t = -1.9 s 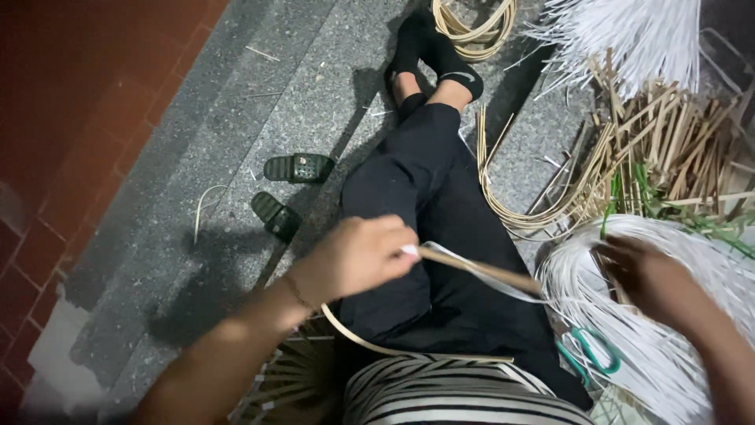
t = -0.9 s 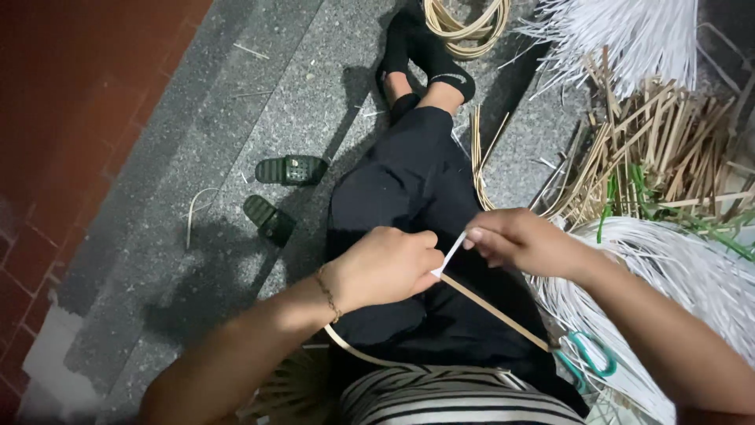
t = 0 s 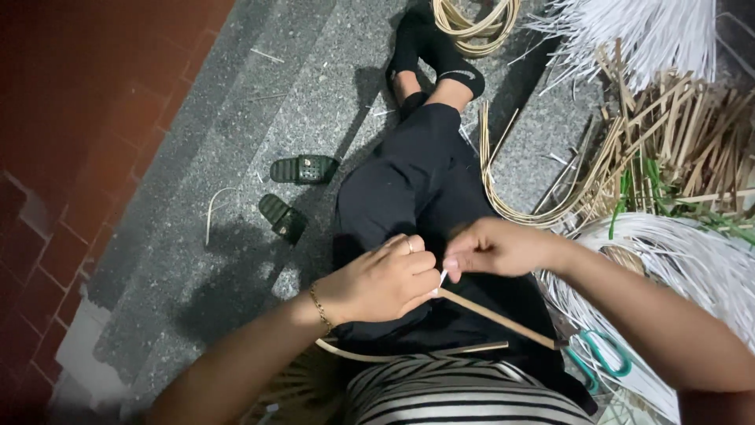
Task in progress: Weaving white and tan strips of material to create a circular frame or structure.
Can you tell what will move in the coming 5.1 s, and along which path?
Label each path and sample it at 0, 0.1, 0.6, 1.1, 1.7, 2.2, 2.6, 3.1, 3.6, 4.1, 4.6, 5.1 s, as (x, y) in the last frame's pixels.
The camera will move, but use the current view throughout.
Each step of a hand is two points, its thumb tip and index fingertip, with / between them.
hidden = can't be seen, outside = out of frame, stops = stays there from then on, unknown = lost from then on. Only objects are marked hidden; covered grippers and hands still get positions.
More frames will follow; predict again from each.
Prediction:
tan U-shaped frame with crossbar: (457, 300) (457, 293) (458, 286) (457, 258) (454, 321) (458, 298) (452, 268) (452, 279) (451, 278) (451, 287) (448, 294) (450, 323)
white wrapping strip: (444, 276) (445, 269) (451, 252) (445, 289) (446, 296) (447, 272) (442, 298) (440, 299) (438, 301) (439, 302) (436, 289) (445, 295)
left hand: (436, 300)/(424, 289) (433, 292)/(423, 281) (434, 288)/(425, 279) (436, 265)/(428, 260) (435, 316)/(426, 306) (439, 297)/(434, 287) (435, 274)/(424, 274) (433, 280)/(420, 279) (430, 282)/(416, 281) (435, 285)/(424, 284) (433, 295)/(425, 291) (431, 317)/(418, 317)
right hand: (450, 271)/(457, 278) (454, 262)/(461, 266) (463, 240)/(460, 241) (461, 333)/(458, 331) (455, 292)/(457, 304) (456, 267)/(450, 272) (458, 330)/(462, 339) (451, 329)/(442, 328) (455, 329)/(437, 322) (450, 331)/(440, 327) (457, 307)/(452, 305) (460, 296)/(462, 303)

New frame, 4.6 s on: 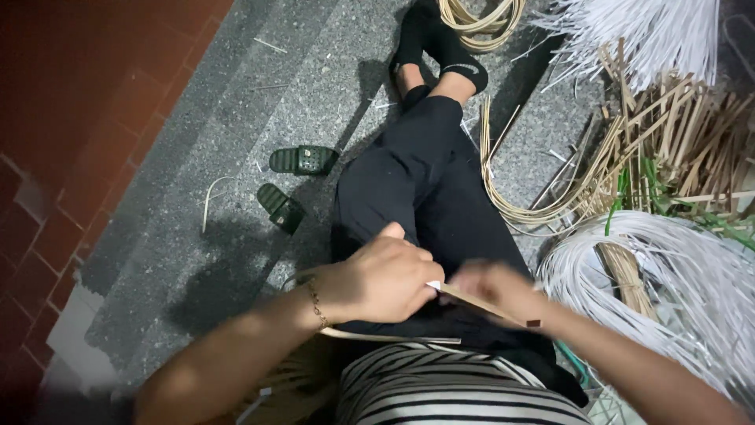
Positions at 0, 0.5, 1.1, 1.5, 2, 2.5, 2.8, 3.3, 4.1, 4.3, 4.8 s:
tan U-shaped frame with crossbar: (448, 292) (450, 321) (438, 272) (431, 274) (436, 271) (447, 279) (446, 310) (446, 288) (439, 284) (438, 304) (378, 271)
white wrapping strip: (436, 287) (445, 293) (437, 288) (454, 277) (440, 290) (439, 304) (442, 296) (437, 307) (431, 306) (442, 274) (436, 290)
left hand: (433, 293)/(426, 288) (431, 315)/(417, 314) (426, 276)/(412, 279) (424, 280)/(409, 280) (424, 272)/(410, 274) (432, 281)/(419, 282) (436, 313)/(426, 306) (428, 285)/(420, 289) (424, 285)/(415, 285) (431, 307)/(419, 300) (424, 291)/(413, 290)
right hand: (457, 305)/(452, 304) (460, 294)/(462, 302) (466, 311)/(452, 307) (465, 287)/(457, 284) (471, 323)/(453, 321) (459, 335)/(447, 336) (454, 286)/(438, 284) (454, 328)/(456, 333) (454, 331)/(442, 327) (453, 278)/(453, 281) (459, 305)/(455, 310)

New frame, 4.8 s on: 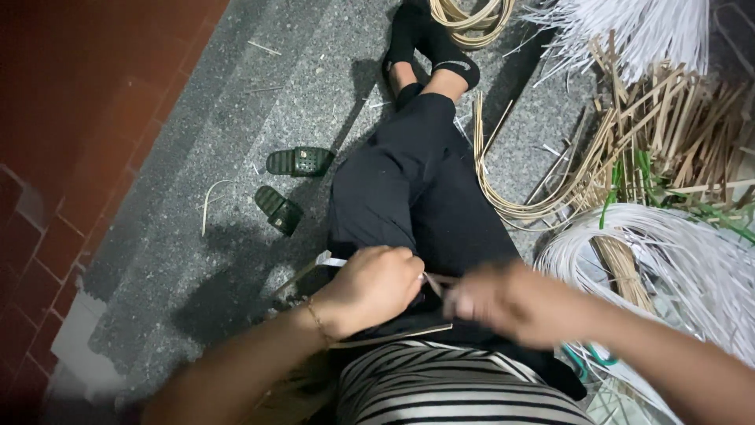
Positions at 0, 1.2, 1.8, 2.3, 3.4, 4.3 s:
tan U-shaped frame with crossbar: (377, 269) (379, 274) (379, 283) (361, 277) (350, 272) (357, 271)
white wrapping strip: (435, 288) (435, 306) (445, 276) (449, 305) (440, 279) (441, 311)
left hand: (424, 289)/(412, 288) (429, 291)/(420, 288) (433, 308)/(427, 301) (436, 326)/(426, 315) (431, 301)/(419, 296) (443, 322)/(439, 311)
right hand: (458, 303)/(455, 308) (450, 334)/(448, 332) (456, 278)/(453, 282) (454, 293)/(445, 298) (459, 280)/(457, 288) (452, 295)/(452, 312)

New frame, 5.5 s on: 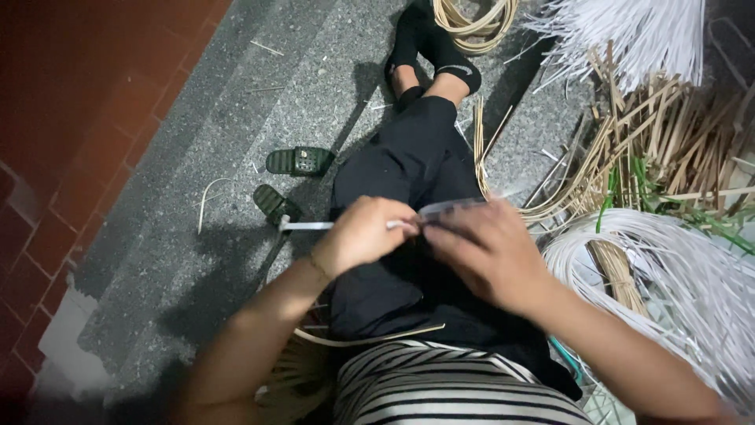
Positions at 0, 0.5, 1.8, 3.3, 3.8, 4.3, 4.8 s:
tan U-shaped frame with crossbar: (330, 226) (294, 208) (347, 277) (367, 297) stops
white wrapping strip: (436, 213) (407, 113) (350, 183) (410, 163) (421, 332) (431, 293) (470, 192)
left hand: (415, 228)/(414, 222) (375, 193)/(376, 190) (405, 229)/(407, 221) (424, 259)/(422, 254) (419, 258)/(419, 243) (429, 259)/(437, 255) (426, 254)/(434, 248)
right hand: (445, 265)/(434, 248) (421, 327)/(440, 322) (418, 258)/(408, 231) (411, 223)/(429, 233) (420, 304)/(409, 275) (453, 237)/(441, 251) (461, 234)/(458, 241)

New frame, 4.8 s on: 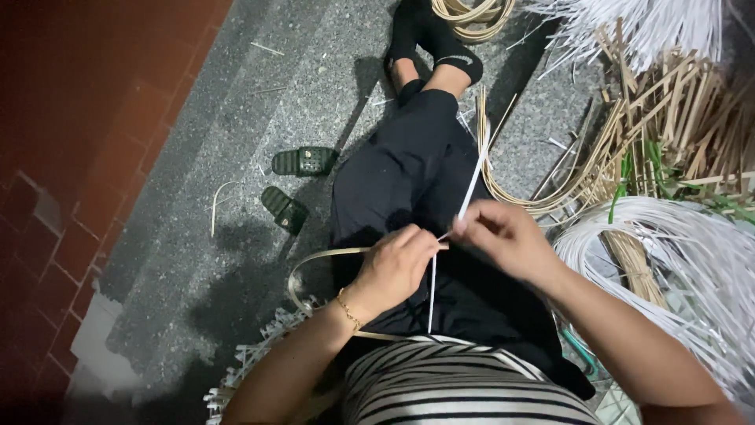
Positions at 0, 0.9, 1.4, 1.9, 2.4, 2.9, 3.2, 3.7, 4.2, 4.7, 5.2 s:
white wrapping strip: (471, 189) (442, 179) (455, 300) (457, 210) (443, 212) (443, 241) (437, 236) (442, 239) (429, 256) (408, 252) (412, 269)
left hand: (428, 253)/(436, 246) (443, 265)/(442, 258) (431, 253)/(429, 246) (423, 249)/(417, 248) (432, 241)/(423, 236) (419, 243)/(420, 241) (424, 244)/(419, 244) (428, 249)/(421, 246) (416, 251)/(425, 245) (406, 255)/(413, 243) (405, 267)/(403, 259)
right hand: (463, 231)/(460, 238) (437, 222)/(442, 239) (461, 296)/(444, 278) (470, 196)/(457, 198) (452, 214)/(450, 210) (435, 259)/(433, 231) (432, 261)/(427, 225) (431, 232)/(430, 222) (435, 257)/(426, 241) (433, 238)/(418, 218) (453, 269)/(446, 267)

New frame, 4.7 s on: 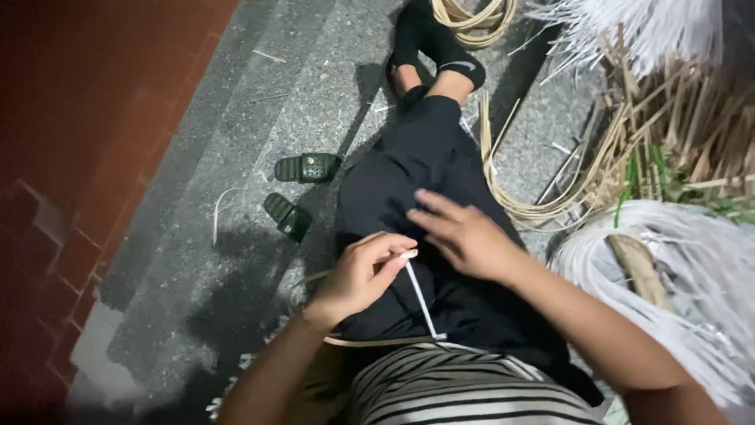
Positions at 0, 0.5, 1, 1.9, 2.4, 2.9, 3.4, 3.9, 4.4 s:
tan U-shaped frame with crossbar: (368, 305) (366, 311) (381, 228) (411, 195) (443, 183) (464, 219) (305, 186) outside hidden
white wrapping strip: (408, 255) (412, 272) (415, 165) (509, 216) (460, 233) stops
teal-handled scissors: (591, 356) (591, 356) (603, 342) (590, 345) (584, 343) (603, 352) (624, 361) stops
curved tan strip: hidden hidden hidden hidden hidden hidden hidden (520, 219) (370, 311)
left hand: (406, 258)/(413, 246) (406, 270)/(404, 261) (408, 235)/(411, 215) (493, 277)/(486, 270) (393, 141)/(402, 119) (401, 186)/(412, 168) (277, 207)/(265, 190) (336, 266)/(323, 264) (382, 183)/(375, 165)
right hand: (433, 242)/(418, 221) (453, 272)/(446, 270) (609, 370)/(597, 322) (574, 377)/(567, 323) (587, 336)/(589, 307) (530, 204)/(514, 216) (547, 197)/(550, 190) (546, 237)/(547, 233) (402, 333)/(390, 316)

